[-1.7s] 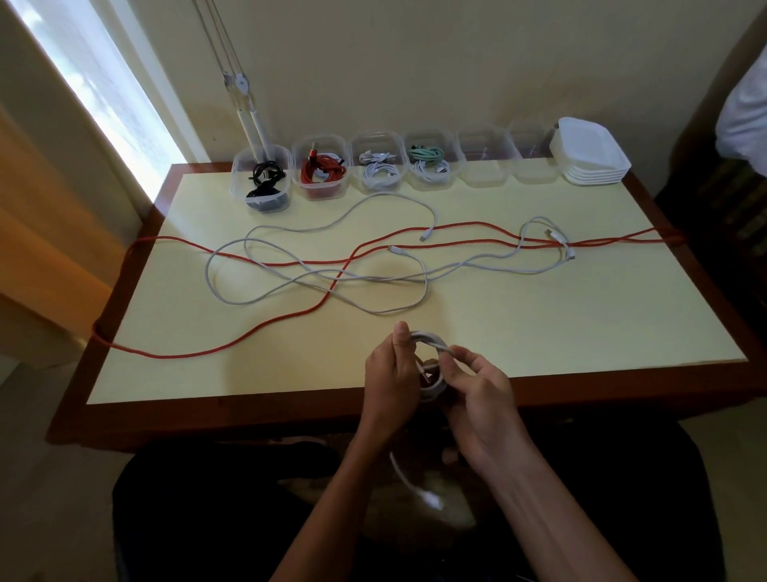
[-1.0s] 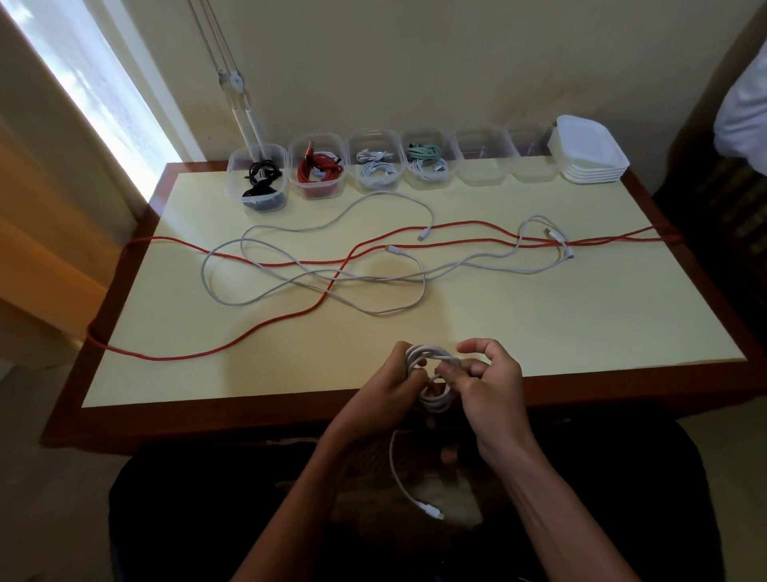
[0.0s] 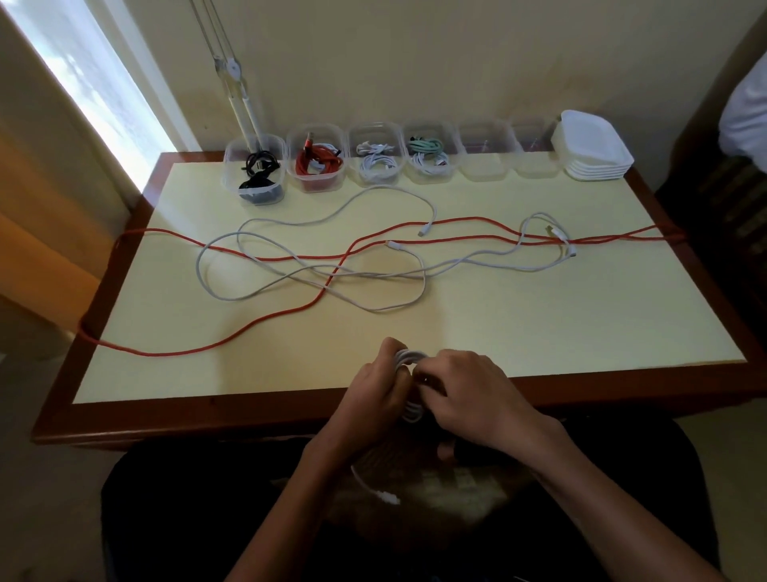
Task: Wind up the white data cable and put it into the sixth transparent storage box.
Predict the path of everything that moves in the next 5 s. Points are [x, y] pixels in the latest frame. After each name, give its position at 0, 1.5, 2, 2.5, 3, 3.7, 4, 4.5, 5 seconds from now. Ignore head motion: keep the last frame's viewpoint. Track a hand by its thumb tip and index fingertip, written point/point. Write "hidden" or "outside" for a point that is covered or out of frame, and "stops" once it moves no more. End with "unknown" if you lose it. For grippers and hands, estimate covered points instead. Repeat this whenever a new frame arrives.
white data cable: [411, 382] [395, 371] [435, 337] [402, 357] [372, 390] [389, 395] [384, 393] [388, 409] [377, 413]
left hand: [410, 363]/[408, 364] [384, 346]/[384, 358] [389, 374]/[408, 393] [370, 368]/[383, 375] [371, 381]/[374, 412] [391, 397]/[372, 413] [380, 400]/[371, 411] [371, 413]/[374, 385] [370, 398]/[367, 414]
right hand: [411, 377]/[416, 380] [402, 361]/[403, 388] [449, 323]/[446, 357] [425, 344]/[406, 375] [386, 381]/[381, 410] [386, 409]/[388, 409] [377, 412]/[403, 433] [376, 392]/[385, 419] [411, 379]/[407, 382]

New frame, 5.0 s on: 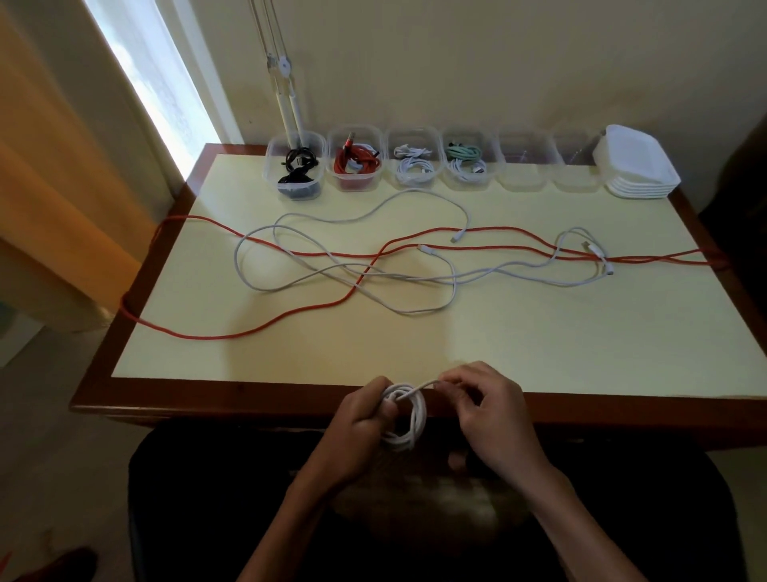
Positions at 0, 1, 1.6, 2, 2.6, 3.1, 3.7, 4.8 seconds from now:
white data cable: [403, 415] [428, 417] [417, 401] [417, 411] [446, 382] [437, 368] [489, 338] [535, 165]
left hand: [397, 400]/[392, 415] [424, 401]/[426, 408] [405, 391]/[426, 381] [412, 393]/[429, 386] [420, 386]/[435, 381] [391, 375]/[411, 374] [442, 332]/[434, 317] [461, 263]/[442, 243]
right hand: [438, 384]/[435, 387] [460, 371]/[457, 377] [441, 424]/[416, 418] [429, 388]/[420, 394] [462, 366]/[462, 410] [456, 366]/[454, 342] [505, 335]/[511, 319] [550, 141]/[555, 142]

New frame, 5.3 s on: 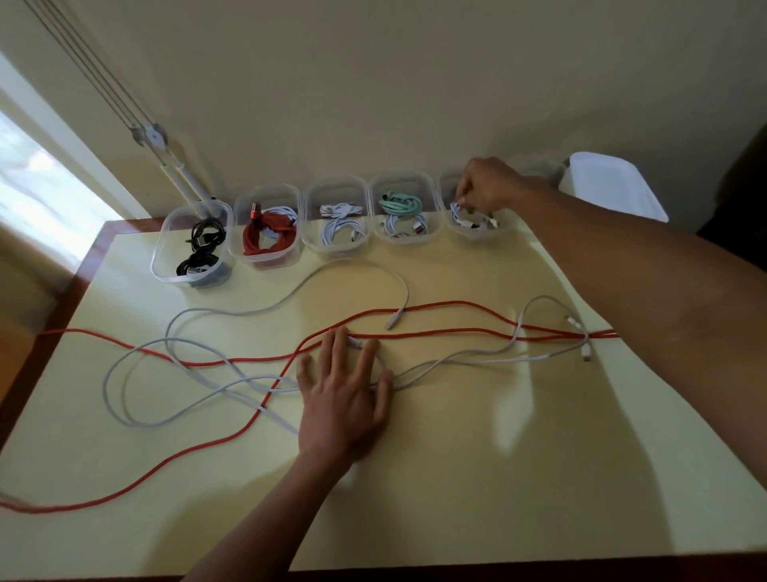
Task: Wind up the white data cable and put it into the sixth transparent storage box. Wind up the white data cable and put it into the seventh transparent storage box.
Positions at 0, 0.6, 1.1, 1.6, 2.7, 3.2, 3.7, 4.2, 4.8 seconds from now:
long white data cable: [288, 386] [288, 386] [298, 393] [288, 413] [345, 569] outside [424, 544] [495, 514] [602, 562]
short white data cable: [234, 354] [234, 354] [234, 354] [228, 384] [217, 489] [254, 489] [254, 476] [254, 476] [213, 451]
left hand: [385, 371]/[371, 341] [385, 370]/[370, 335] [229, 403]/[236, 382] [207, 456]/[225, 452] [135, 466]/[108, 506] [213, 453]/[220, 489] [322, 465]/[349, 500] outside/[430, 524] [275, 404]/[265, 416]
right hand: [459, 204]/[457, 201] [457, 212]/[451, 218] [333, 389]/[329, 382] [291, 424]/[302, 421] outside/[412, 573] outside outside/[414, 527] [506, 538]/outside [561, 535]/[519, 561]

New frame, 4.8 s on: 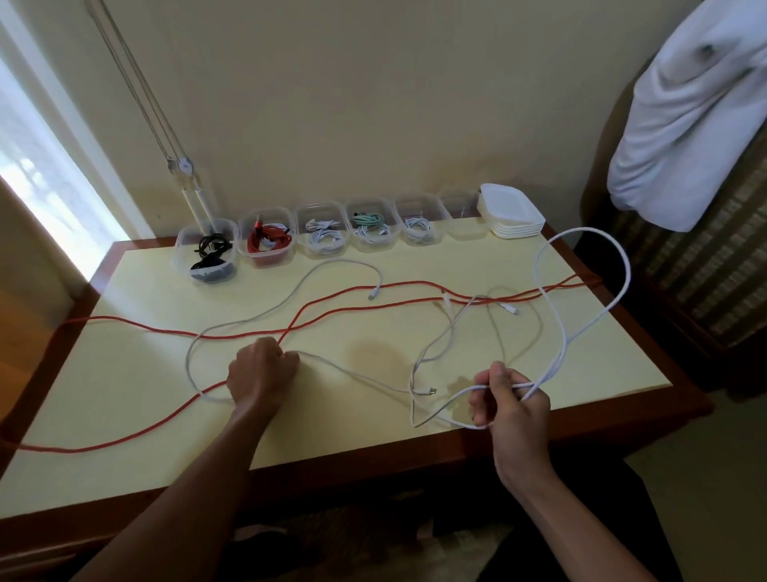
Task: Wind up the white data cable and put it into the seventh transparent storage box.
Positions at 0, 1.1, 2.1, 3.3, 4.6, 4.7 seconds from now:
long white data cable: [521, 378] [480, 420] [377, 487] [370, 507] [343, 508] [347, 497]
short white data cable: [258, 360] [267, 341] stops
left hand: [289, 351]/[281, 361] [403, 398]/[390, 414] [287, 340]/[310, 354] [291, 440]/[327, 446] [235, 403]/[260, 406] [271, 416]/[294, 430]
right hand: [496, 365]/[474, 386] [482, 401]/[464, 415] [403, 484]/[407, 443] [388, 426]/[373, 448] [345, 461]/[343, 481] [334, 442]/[322, 458]

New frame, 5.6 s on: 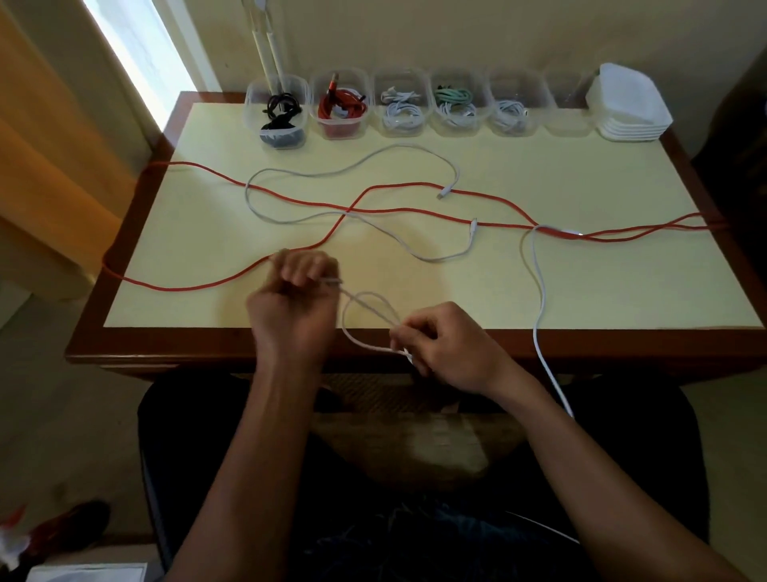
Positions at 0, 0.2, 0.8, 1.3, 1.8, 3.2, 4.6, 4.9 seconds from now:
long white data cable: [386, 332] [386, 331] [402, 330] [432, 322] [399, 333] [403, 356] [394, 340] [412, 342]
left hand: [300, 260]/[285, 263] [302, 256]/[330, 268] [342, 273]/[329, 315] [276, 292]/[265, 311] [344, 276]/[335, 309] [404, 352]/[393, 384] [382, 285]/[398, 310] [409, 310]/[417, 362]
right hand: [392, 325]/[395, 349] [393, 328]/[394, 347] [416, 280]/[429, 318] [496, 310]/[483, 297] [398, 298]/[403, 273] [414, 350]/[421, 350] [416, 342]/[402, 356] [417, 313]/[426, 318]

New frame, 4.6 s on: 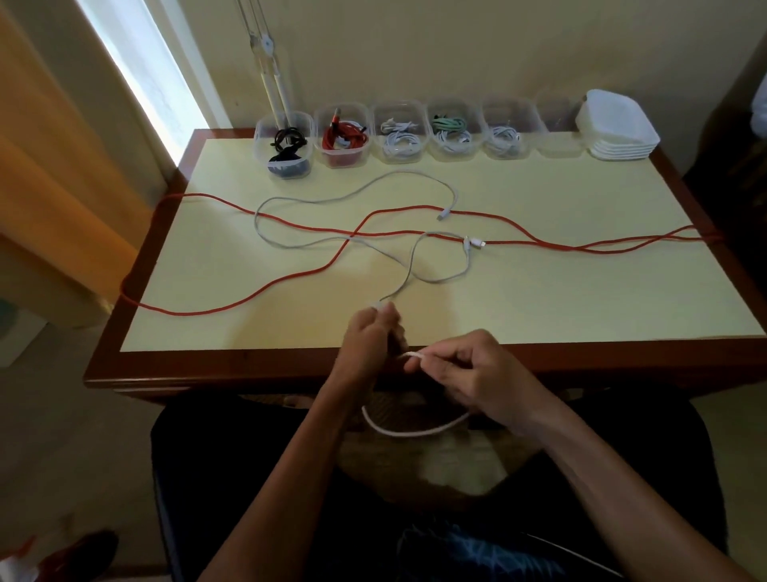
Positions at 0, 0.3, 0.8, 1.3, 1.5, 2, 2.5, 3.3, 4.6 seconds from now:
long white data cable: [399, 356] [417, 358] [385, 347] [420, 357] [422, 358] [380, 325] [382, 323] [429, 360] [422, 373]
left hand: [386, 304]/[402, 328] [413, 327]/[422, 378] [323, 287]/[332, 289] [415, 328]/[435, 387] [425, 327]/[411, 374] [339, 283]/[358, 285] [391, 317]/[399, 341] [435, 339]/[406, 377] [423, 317]/[420, 368]
right hand: [421, 358]/[408, 372] [421, 330]/[430, 335] [414, 379]/[416, 394] [420, 334]/[435, 337] [425, 324]/[437, 337] [413, 365]/[420, 368] [434, 321]/[436, 317] [446, 255]/[452, 264] [432, 355]/[431, 369]

